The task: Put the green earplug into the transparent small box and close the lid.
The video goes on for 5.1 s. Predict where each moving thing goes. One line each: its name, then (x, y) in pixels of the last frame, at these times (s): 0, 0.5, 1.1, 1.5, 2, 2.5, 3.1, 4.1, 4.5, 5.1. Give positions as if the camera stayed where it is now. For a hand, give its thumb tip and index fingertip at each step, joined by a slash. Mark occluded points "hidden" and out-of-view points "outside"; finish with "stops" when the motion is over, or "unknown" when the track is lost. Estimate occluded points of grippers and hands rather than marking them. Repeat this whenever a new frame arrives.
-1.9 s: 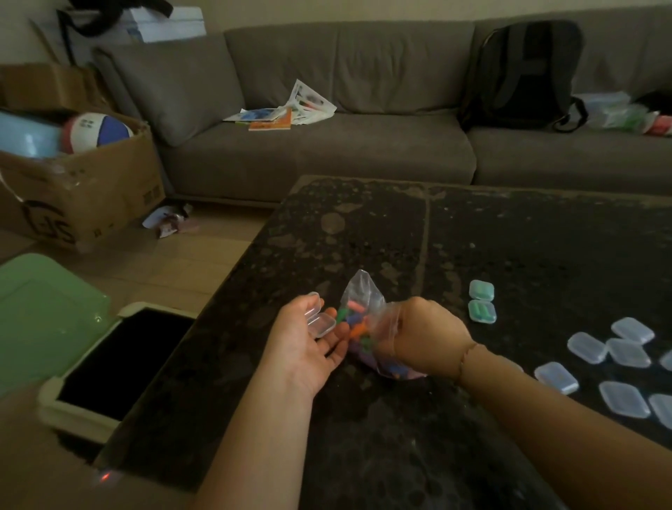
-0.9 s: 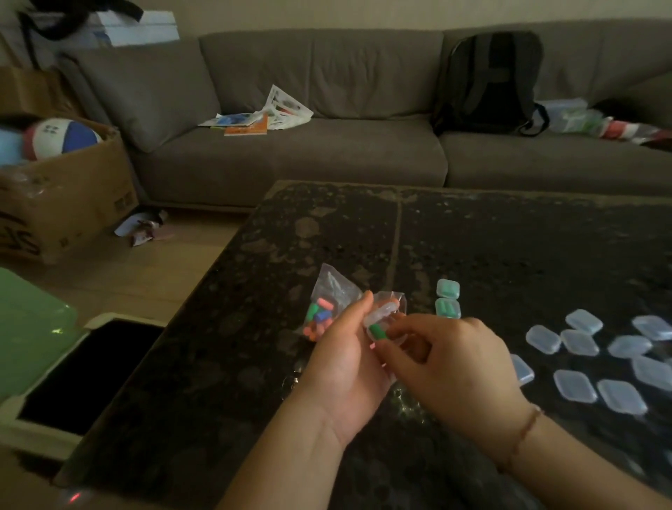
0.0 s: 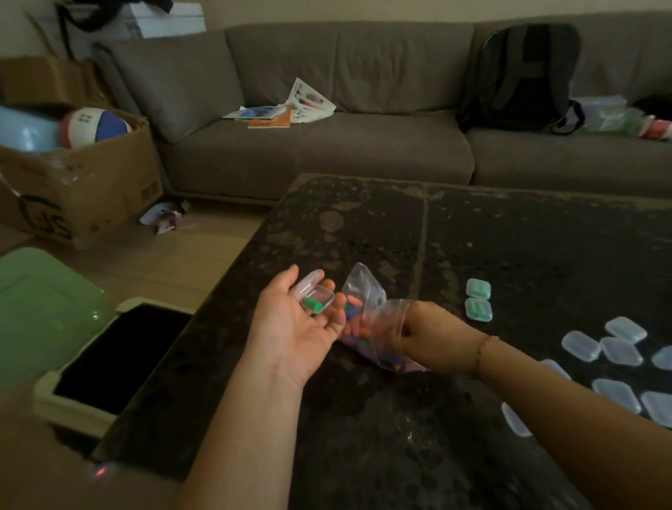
clear zip bag of colorful earplugs: (373, 326) (371, 327) (401, 330) (457, 352) (448, 312) (448, 312) (448, 312) (450, 342) (396, 326) (411, 318)
small transparent box: (314, 294) (314, 295) (329, 297) (381, 315) (455, 344) (466, 347) (472, 351) (511, 301) stops
small transparent box: (500, 370) (500, 370) (500, 370) (500, 370) (500, 370) (500, 370) (500, 370) (500, 370) (502, 365) (454, 364)
green earplug: (313, 305) (313, 306) (326, 308) (373, 324) (437, 354) (451, 364) hidden hidden (511, 303) (511, 303)
green earplug: hidden hidden (405, 329) (419, 335) (439, 345) (464, 356) hidden hidden hidden hidden
left hand: (300, 267)/(329, 269) (300, 267)/(329, 271) (315, 268)/(345, 273) (373, 282)/(403, 292) (438, 306)/(477, 319) (455, 321)/(491, 326) (477, 336)/(477, 284) (435, 361)/(433, 299) (341, 325)/(375, 292) (443, 343)/(476, 349)
right hand: (374, 333)/(361, 322) (371, 345)/(378, 325) (410, 339)/(405, 322) (491, 355)/(488, 352) (486, 338)/(490, 336) (475, 350)/(467, 346) (494, 331)/(482, 333) (519, 293)/(520, 293) (490, 364)/(486, 346) (462, 390)/(451, 344)

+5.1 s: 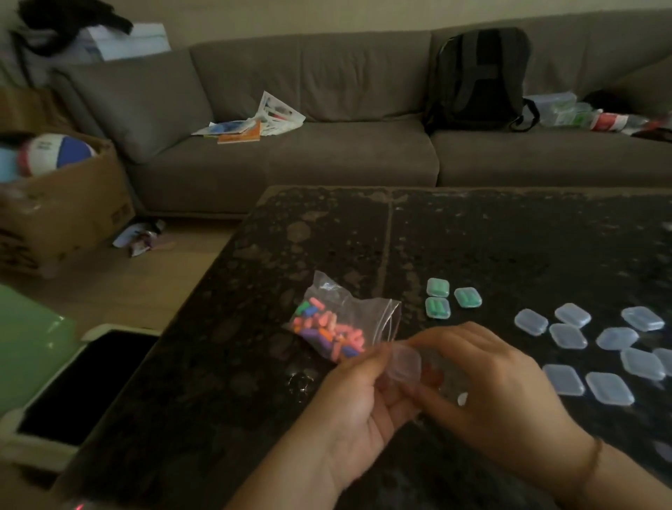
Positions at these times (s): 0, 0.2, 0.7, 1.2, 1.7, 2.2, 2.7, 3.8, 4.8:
clear zip bag of colorful earplugs: (341, 321) (341, 321) (341, 321) (341, 321) (341, 321) (341, 325) (340, 321) (327, 329) (311, 332)
small transparent box: (403, 364) (407, 360) (408, 346) (428, 354) (410, 402) stops
left hand: (393, 344)/(423, 347) (395, 345)/(428, 346) (402, 339)/(428, 339) (424, 358)/(457, 358) (312, 324)/(321, 321) (305, 318)/(309, 313) (319, 342)/(299, 283) (321, 338)/(301, 285) (284, 333)/(272, 281)
right hand: (402, 388)/(394, 345) (409, 377)/(404, 349) (415, 367)/(419, 355) (431, 335)/(438, 325) (411, 373)/(403, 350) (362, 318)/(363, 331) (381, 331)/(374, 320) (322, 342)/(321, 312) (345, 333)/(343, 319)

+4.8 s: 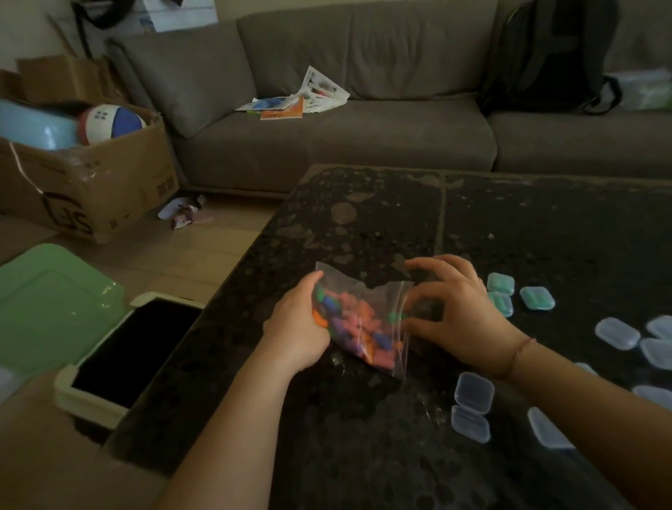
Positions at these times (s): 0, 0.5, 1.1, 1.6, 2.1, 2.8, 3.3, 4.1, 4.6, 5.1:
small transparent box: (472, 408) (472, 408) (467, 422) (473, 421) (475, 417) (480, 411) stops
green earplug: (394, 318) (483, 390) (458, 423) (460, 418) (464, 414) (484, 419) stops
left hand: (330, 319)/(318, 263) (475, 402)/(458, 401) (489, 448)/(452, 415) (494, 444)/(448, 418) (489, 448)/(450, 412) (324, 295)/(325, 296) (320, 286)/(326, 286) (330, 295)/(342, 295) (332, 292)/(345, 291) (331, 290)/(342, 298)
right hand: (398, 326)/(396, 310) (502, 406)/(473, 385) (477, 442)/(446, 421) (474, 426)/(451, 409) (479, 427)/(456, 406) (373, 308)/(371, 312) (349, 315)/(349, 311) (343, 304)/(346, 287) (335, 309)/(335, 289) (337, 315)/(343, 293)

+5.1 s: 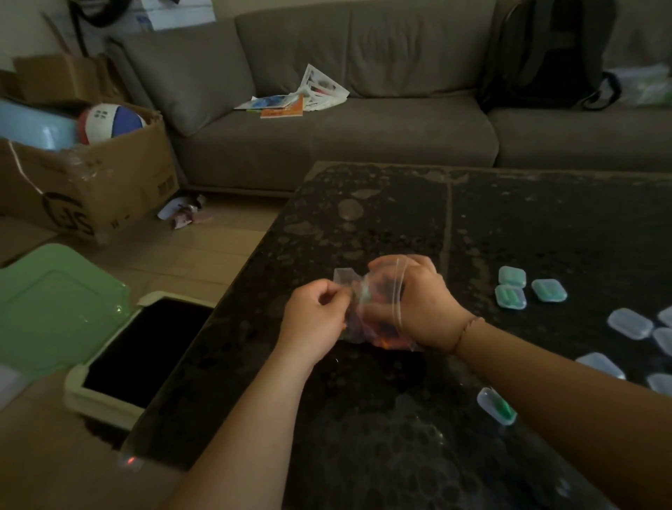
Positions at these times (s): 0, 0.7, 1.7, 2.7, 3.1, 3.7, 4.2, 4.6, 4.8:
clear zip bag of colorful earplugs: (376, 308) (358, 303) stops
small transparent box: (497, 406) (497, 406) (525, 381) (553, 382) (520, 368) (517, 360) (516, 365) (510, 359) (536, 334)
green earplug: (504, 409) (504, 409) hidden (538, 381) (514, 391) (502, 377) (514, 368) (526, 345) (532, 334)
green earplug: (362, 291) (550, 341) (518, 380) (554, 398) (527, 392) (518, 376) (518, 366) (530, 344) (536, 333)
left hand: (346, 285)/(357, 293) (495, 362)/(471, 321) (552, 404)/(502, 316) (581, 421)/(552, 363) (519, 367)/(539, 371) (500, 364)/(529, 360) (493, 345)/(523, 351) (497, 357)/(518, 353) (527, 341)/(524, 336)
right hand: (354, 310)/(359, 288) (542, 358)/(531, 313) (536, 407)/(513, 378) (547, 366)/(544, 346) (553, 361)/(547, 321) (528, 394)/(510, 379) (533, 414)/(510, 354) (523, 391)/(508, 376) (547, 354)/(531, 318)

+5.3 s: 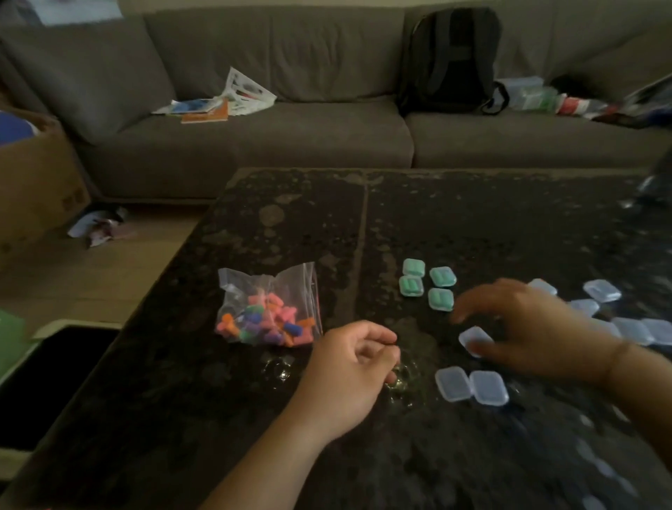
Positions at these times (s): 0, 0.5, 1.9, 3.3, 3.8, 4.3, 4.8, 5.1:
clear zip bag of colorful earplugs: (269, 307) (269, 307) (269, 307) (257, 309) (236, 309) (234, 308) (190, 306) (190, 306)
small transparent box: (454, 384) (425, 362) (390, 329) (177, 299) (202, 303) (202, 304) (187, 305) (220, 302)
green earplug: hidden hidden hidden hidden hidden hidden (318, 288) (227, 308)
left hand: (397, 345)/(404, 338) (393, 329)/(432, 363) (391, 320)/(396, 322) (202, 282)/(193, 275) (205, 284)/(218, 285) (201, 281)/(224, 287) (173, 275)/(211, 282) (193, 271)/(248, 279)
right hand: (462, 344)/(445, 320) (430, 380)/(423, 350) (400, 343)/(402, 332) (284, 312)/(267, 303) (250, 314)/(242, 302) (246, 304)/(253, 295) (326, 293)/(319, 289) (239, 316)/(232, 307)

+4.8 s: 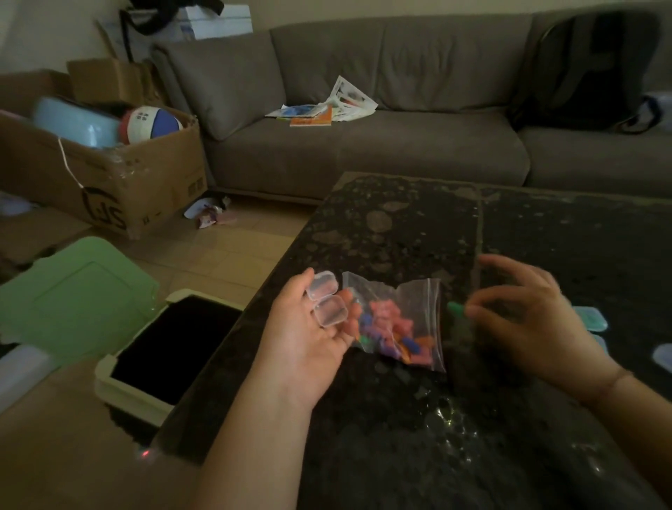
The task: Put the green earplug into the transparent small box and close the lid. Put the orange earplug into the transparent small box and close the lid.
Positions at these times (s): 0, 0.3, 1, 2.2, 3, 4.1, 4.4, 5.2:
clear zip bag of colorful earplugs: (395, 322) (395, 322) (395, 322) (375, 320) stops
small transparent box: (327, 301) (363, 305) (312, 297) (320, 309) (505, 342) (589, 353) (630, 366) (614, 362)
green earplug: (456, 308) (369, 313) (311, 309) (326, 317) (501, 358) (602, 365) (625, 367) (609, 362)
green earplug: (363, 342) (363, 342) (363, 342) hidden (587, 360) (626, 366) (633, 367) (620, 362)
left hand: (317, 270)/(343, 282) (339, 269)/(382, 286) (306, 266)/(328, 277) (321, 285)/(333, 291) (466, 300)/(509, 314) (572, 351)/(552, 296) (584, 335)/(554, 300) (568, 337)/(582, 330)
right hand: (461, 315)/(459, 309) (383, 323)/(373, 312) (437, 318)/(435, 307) (363, 326)/(368, 306) (568, 357)/(559, 341) (577, 349)/(565, 331) (612, 354)/(618, 345) (652, 433)/(613, 389)

